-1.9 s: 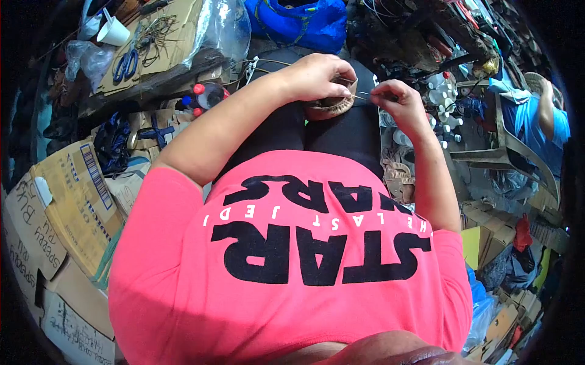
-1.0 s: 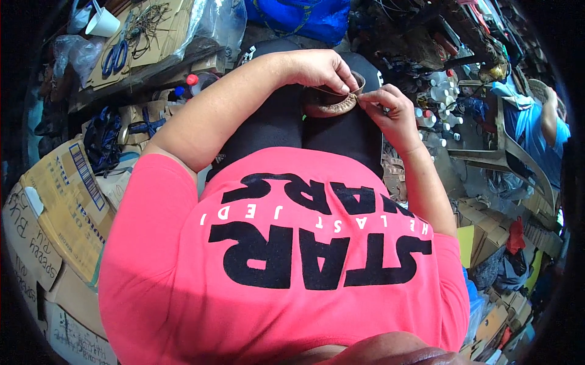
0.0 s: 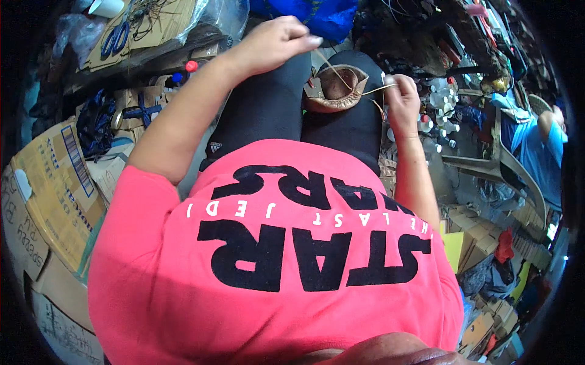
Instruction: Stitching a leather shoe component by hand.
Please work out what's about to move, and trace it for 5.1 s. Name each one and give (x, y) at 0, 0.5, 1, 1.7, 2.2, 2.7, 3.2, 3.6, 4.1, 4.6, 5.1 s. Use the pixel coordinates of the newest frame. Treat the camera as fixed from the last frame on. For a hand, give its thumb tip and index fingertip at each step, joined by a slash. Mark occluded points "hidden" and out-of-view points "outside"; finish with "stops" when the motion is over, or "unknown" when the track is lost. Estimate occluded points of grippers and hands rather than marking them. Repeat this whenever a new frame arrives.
left hand: (318, 42)/(300, 48) (314, 14)/(312, 34) (360, 92)/(355, 84) (352, 86)/(358, 87) (354, 87)/(360, 86) (330, 64)/(354, 60) (327, 80)/(336, 78) unknown
right hand: (386, 79)/(388, 82) (415, 105)/(400, 112) (364, 104)/(374, 107) (375, 109)/(370, 99) (371, 103)/(368, 95) (366, 104)/(363, 94) (369, 112)/(360, 96) (374, 103)/(361, 92) (370, 103)/(359, 90) (359, 95)/(357, 89) (372, 101)/(373, 98)

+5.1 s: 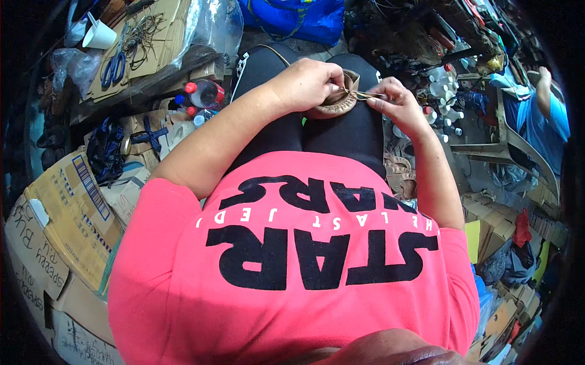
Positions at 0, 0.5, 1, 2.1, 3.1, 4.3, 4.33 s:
tan stitching thread: (359, 95) (362, 93) (344, 91) (354, 95) (354, 97) (345, 91) (346, 91)
left hand: (335, 89)/(338, 84) (341, 92)/(341, 89) (260, 72)/(258, 71) (319, 80)/(330, 63) (344, 97)/(354, 93) (294, 19)/(304, 44) (289, 19)/(291, 43)
right hand: (370, 102)/(372, 99) (390, 84)/(390, 79) (403, 100)/(404, 103) (400, 111)/(388, 90) (368, 107)/(365, 103) (415, 73)/(409, 91) (418, 76)/(412, 95)

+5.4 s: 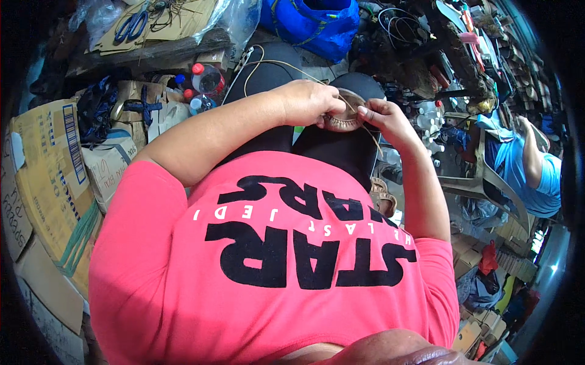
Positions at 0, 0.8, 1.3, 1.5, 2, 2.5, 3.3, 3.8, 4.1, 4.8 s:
tan stitching thread: (347, 103) (362, 128) (356, 123) (355, 122) (354, 116) (355, 119) (345, 105) (351, 112) (351, 112) (354, 122)
left hand: (321, 125)/(328, 113) (355, 110)/(353, 106) (348, 109)/(354, 110) (349, 109)/(355, 110) (352, 111)/(356, 111) (347, 112)/(356, 112) (322, 103)/(331, 100) (331, 100)/(338, 99) (329, 102)/(336, 103) (338, 107)/(348, 108)
right hand: (356, 110)/(359, 118) (390, 135)/(386, 138) (368, 129)/(364, 122) (363, 130)/(361, 120) (364, 124)/(361, 116) (366, 129)/(359, 118) (360, 136)/(357, 118) (368, 128)/(359, 116) (369, 126)/(359, 116) (364, 126)/(356, 114)

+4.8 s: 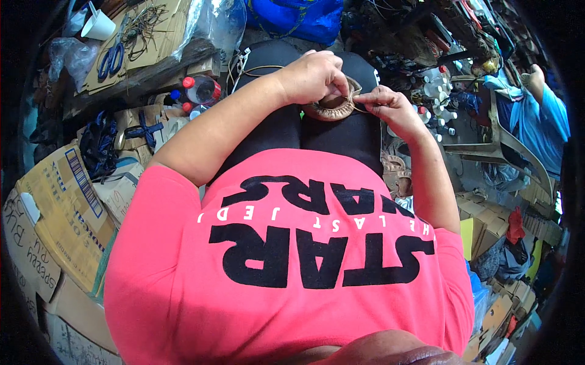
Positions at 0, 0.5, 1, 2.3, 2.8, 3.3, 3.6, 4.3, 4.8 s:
tan stitching thread: (354, 106) (351, 98) (349, 96) (361, 97) (344, 95) (340, 96) (346, 93) (343, 94) (358, 98)
left hand: (334, 93)/(345, 92) (335, 98)/(339, 92) (326, 91)/(325, 88) (339, 97)/(337, 94) (249, 71)/(251, 71) (294, 102)/(296, 99) (81, 52)/(79, 50) (313, 86)/(306, 82) (346, 91)/(350, 81)
right hand: (366, 108)/(355, 97) (357, 105)/(353, 94) (369, 102)/(371, 101) (377, 101)/(377, 96) (405, 108)/(405, 109) (370, 117)/(364, 109) (469, 166)/(470, 162) (374, 92)/(363, 94) (374, 98)/(366, 89)

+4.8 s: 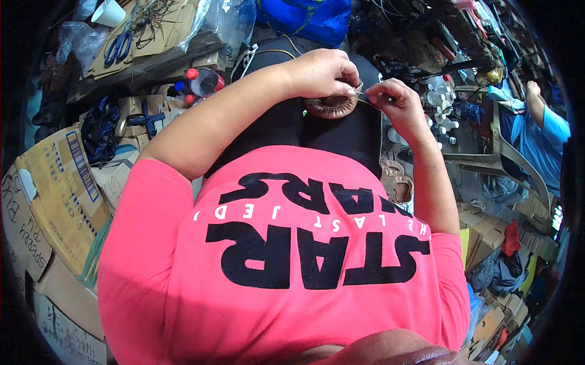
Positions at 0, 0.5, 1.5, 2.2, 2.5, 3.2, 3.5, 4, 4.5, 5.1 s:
tan stitching thread: (361, 99) (357, 100) (351, 101) (344, 95) (345, 95) (367, 107) (358, 102) (355, 100) stops
left hand: (349, 91)/(353, 82) (352, 97)/(350, 96) (337, 93)/(341, 83) (303, 28)/(292, 54) (264, 47)/(270, 47) (359, 93)/(354, 87) (354, 91)/(359, 91) stops
right hand: (377, 100)/(369, 91) (368, 105)/(365, 99) (371, 102)/(365, 98) (415, 87)/(409, 113) (413, 116)/(407, 113) (403, 119)/(404, 125) (376, 111)/(372, 103) (368, 108)/(367, 100) stops

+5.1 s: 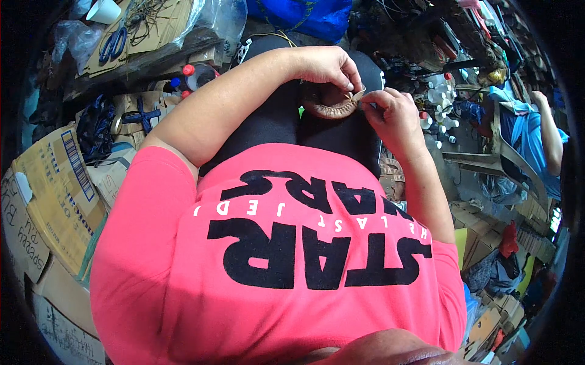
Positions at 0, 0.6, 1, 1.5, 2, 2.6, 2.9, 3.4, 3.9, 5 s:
tan stitching thread: (352, 97) (353, 99) (360, 107) (345, 94) (349, 97) (351, 100) (350, 101) (351, 100) (353, 100) (358, 100)
left hand: (350, 91)/(358, 92) (353, 92)/(357, 92) (348, 96)/(357, 93) (325, 67)/(352, 64) (324, 92)/(332, 88) (328, 92)/(339, 91) (334, 94)/(345, 93) (330, 94)/(335, 91) (343, 102)/(346, 96) (340, 99)/(339, 95)

